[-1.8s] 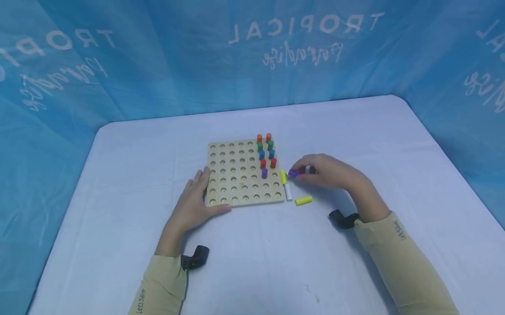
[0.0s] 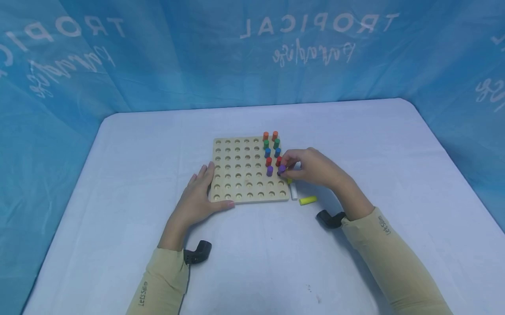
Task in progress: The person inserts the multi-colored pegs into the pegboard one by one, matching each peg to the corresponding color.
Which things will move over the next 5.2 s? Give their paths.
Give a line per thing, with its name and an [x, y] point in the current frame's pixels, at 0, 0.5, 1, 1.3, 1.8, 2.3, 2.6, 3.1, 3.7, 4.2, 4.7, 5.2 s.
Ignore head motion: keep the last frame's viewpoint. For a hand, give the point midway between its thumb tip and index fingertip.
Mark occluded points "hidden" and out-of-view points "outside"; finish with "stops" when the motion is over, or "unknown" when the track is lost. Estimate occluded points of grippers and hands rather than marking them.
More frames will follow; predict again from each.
white peg: [298, 176] [298, 176] [298, 176] [298, 176] [300, 175] [298, 166] [298, 167] [286, 166] [275, 175] [273, 177] stops
right hand: [283, 174] [282, 176] [294, 172] [298, 178] [301, 179] [299, 171] [298, 172] [287, 172] [276, 181] [274, 182] stops

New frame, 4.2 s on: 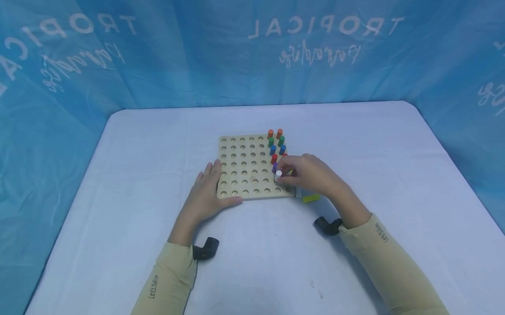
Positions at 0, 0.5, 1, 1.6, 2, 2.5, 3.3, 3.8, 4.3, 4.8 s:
white peg: [298, 192] [298, 192] [298, 192] [298, 192] [298, 192] [298, 187] [302, 183] [304, 179] [305, 175] [304, 174]
right hand: [279, 180] [278, 182] [278, 182] [302, 187] [305, 193] [299, 190] [304, 186] [304, 182] [305, 178] [304, 177]

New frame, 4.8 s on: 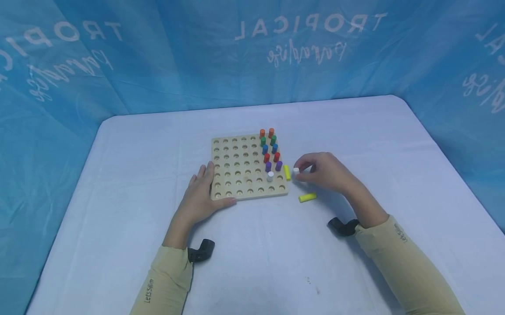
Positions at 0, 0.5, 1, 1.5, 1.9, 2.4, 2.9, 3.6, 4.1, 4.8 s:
white peg: [296, 171] [287, 171] [282, 174] stops
yellow peg: [287, 172] [287, 172] [287, 172] [287, 172] [287, 170] [287, 170] [287, 168] [287, 167] [278, 177] [273, 185]
right hand: [296, 175] [286, 174] [282, 177] [285, 169] [288, 170] [288, 174] [288, 171] [287, 171] [278, 180] [273, 189]

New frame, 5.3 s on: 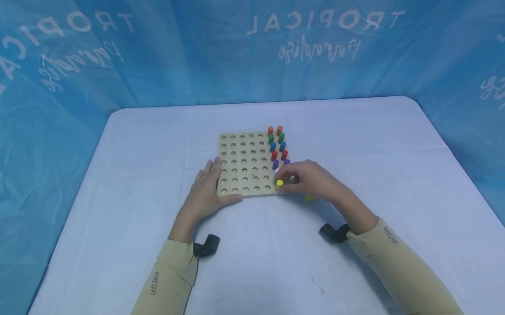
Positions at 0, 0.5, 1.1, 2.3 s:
yellow peg: [311, 199] [311, 199] [315, 196] [292, 182]
right hand: [279, 188] [299, 188] [311, 201] [292, 186]

